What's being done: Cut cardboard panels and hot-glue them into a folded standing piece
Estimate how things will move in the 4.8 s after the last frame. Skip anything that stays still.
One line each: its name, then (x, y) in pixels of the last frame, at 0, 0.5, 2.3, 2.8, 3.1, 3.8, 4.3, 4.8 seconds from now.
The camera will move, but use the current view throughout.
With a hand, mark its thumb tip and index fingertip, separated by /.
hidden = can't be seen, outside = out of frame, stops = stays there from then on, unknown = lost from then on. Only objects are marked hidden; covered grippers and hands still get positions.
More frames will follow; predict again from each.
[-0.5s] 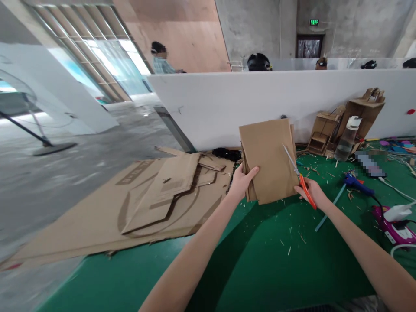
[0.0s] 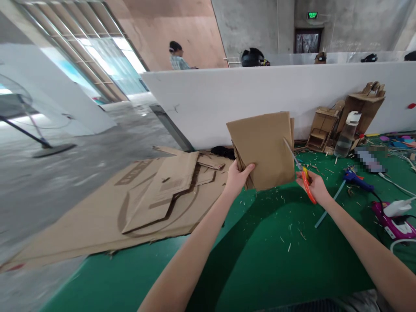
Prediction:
folded cardboard panels: (263, 151) (271, 159) (274, 161) (277, 157) (240, 134) (241, 139) (243, 143) (248, 143)
orange and yellow scissors: (303, 172) (312, 170) (307, 171) (307, 169) (306, 170) (302, 175) stops
left hand: (253, 164)/(249, 157) (264, 174)/(262, 166) (267, 178)/(265, 168) (270, 178)/(268, 169) (247, 161)/(245, 155) (244, 160)/(243, 157) (246, 161)/(244, 159) (249, 162)/(248, 159)
right hand: (296, 181)/(299, 175) (295, 176)/(299, 174) (293, 179)/(299, 176) (294, 178)/(300, 175) (299, 176)/(302, 178) (298, 183)/(305, 186) stops

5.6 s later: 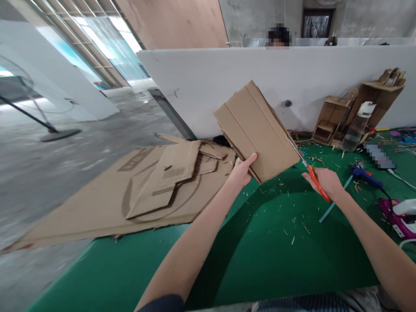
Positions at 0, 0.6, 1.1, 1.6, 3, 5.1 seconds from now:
folded cardboard panels: (256, 132) (259, 137) (261, 138) (260, 134) (271, 140) (279, 147)
left hand: (257, 155)/(256, 150) (258, 156)/(258, 153) (259, 156)/(258, 153) (259, 156)/(258, 151) (268, 161)/(268, 157) (275, 166)/(275, 161)
right hand: (302, 176)/(313, 180) (302, 176)/(310, 181) (302, 175)/(312, 182) (303, 175)/(312, 182) (306, 170)/(311, 180) (310, 167)/(315, 182)

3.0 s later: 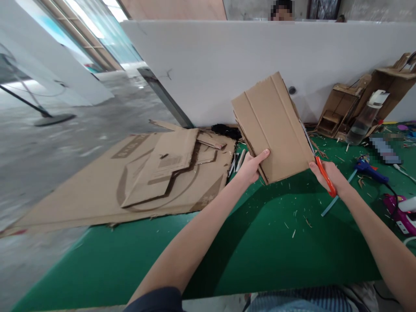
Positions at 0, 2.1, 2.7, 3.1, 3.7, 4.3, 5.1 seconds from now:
folded cardboard panels: (273, 129) (282, 137) (283, 140) (284, 139) (283, 144) (283, 142) (286, 141)
left hand: (270, 151)/(269, 147) (278, 158)/(277, 152) (279, 158)/(277, 153) (280, 159)/(278, 154) stops
right hand: (310, 163)/(314, 173) (314, 159)/(318, 176) (316, 159)/(315, 176) (316, 157)/(319, 177) (314, 159)/(316, 176) (315, 158)/(321, 176) (313, 160)/(323, 174)

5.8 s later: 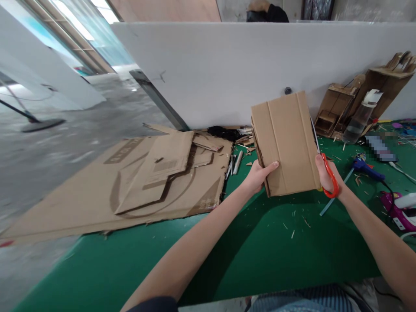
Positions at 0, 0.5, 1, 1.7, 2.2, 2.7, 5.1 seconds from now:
folded cardboard panels: (286, 145) (285, 147) (290, 152) (288, 151) (287, 149) (290, 153) (281, 148)
left hand: (279, 164)/(278, 157) (278, 164)/(277, 159) (281, 169)/(281, 163) (279, 167)/(279, 161) (279, 167)/(278, 161) (280, 169)/(280, 165) (273, 163)/(272, 158)

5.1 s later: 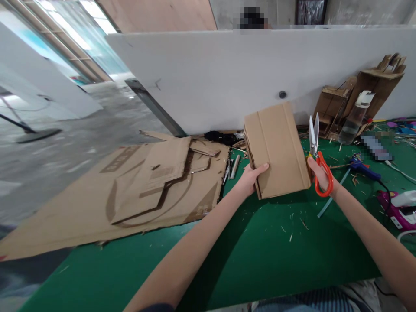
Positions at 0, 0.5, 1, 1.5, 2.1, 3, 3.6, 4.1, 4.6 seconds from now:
folded cardboard panels: (277, 151) (293, 135) (339, 108) (330, 132) (322, 138) (281, 131) (281, 145) (279, 151) (291, 135)
orange and yellow scissors: (316, 155) (339, 147) (370, 143) (367, 154) (356, 157) (334, 159) (340, 156) (342, 151) (339, 164)
thin cardboard offcut strip: (338, 166) (312, 153) (290, 142) (271, 132) hidden hidden hidden hidden hidden
left hand: (270, 166)/(269, 161) (264, 155)/(279, 161) (314, 172)/(313, 171) (266, 135)/(267, 134) (288, 165)/(293, 161) (281, 155)/(274, 150) (236, 125)/(236, 117) (249, 143)/(247, 135) (258, 142)/(250, 132)
right hand: (307, 159)/(301, 166) (314, 156)/(314, 149) (340, 140)/(344, 136) (338, 155)/(339, 150) (333, 158)/(330, 152) (316, 164)/(315, 164) (318, 165)/(316, 160) (322, 162)/(321, 157) (331, 156)/(331, 160)

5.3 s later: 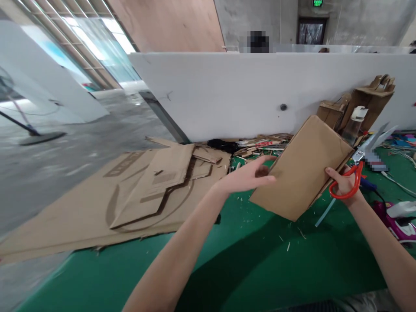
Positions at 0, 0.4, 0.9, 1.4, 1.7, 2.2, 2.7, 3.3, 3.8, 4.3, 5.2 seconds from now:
folded cardboard panels: (303, 168) (285, 153) (244, 122) (251, 124) (251, 124) (254, 130) (261, 133) (266, 136) (268, 137) (269, 136) (271, 138)
orange and yellow scissors: (357, 161) (341, 161) (311, 175) (309, 176) (310, 176) (309, 177) (311, 177) (312, 174) (312, 174) stops
left hand: (273, 182)/(278, 162) (268, 160)/(268, 155) (239, 143)/(235, 141) (245, 145)/(241, 143) (246, 146)/(242, 143) (247, 147)/(244, 144) (253, 149)/(251, 147) (258, 152)/(255, 149) (260, 154)/(257, 150) (261, 154)/(258, 150) (264, 157)/(260, 149)
right hand: (327, 168)/(330, 160) (325, 166)/(321, 171) (303, 188)/(307, 191) (303, 186)/(311, 194) (304, 184)/(313, 193) (302, 186)/(312, 195) (305, 182)/(314, 195) (306, 181)/(314, 192) (306, 182)/(314, 193) (307, 180)/(316, 192) (309, 177)/(315, 190)

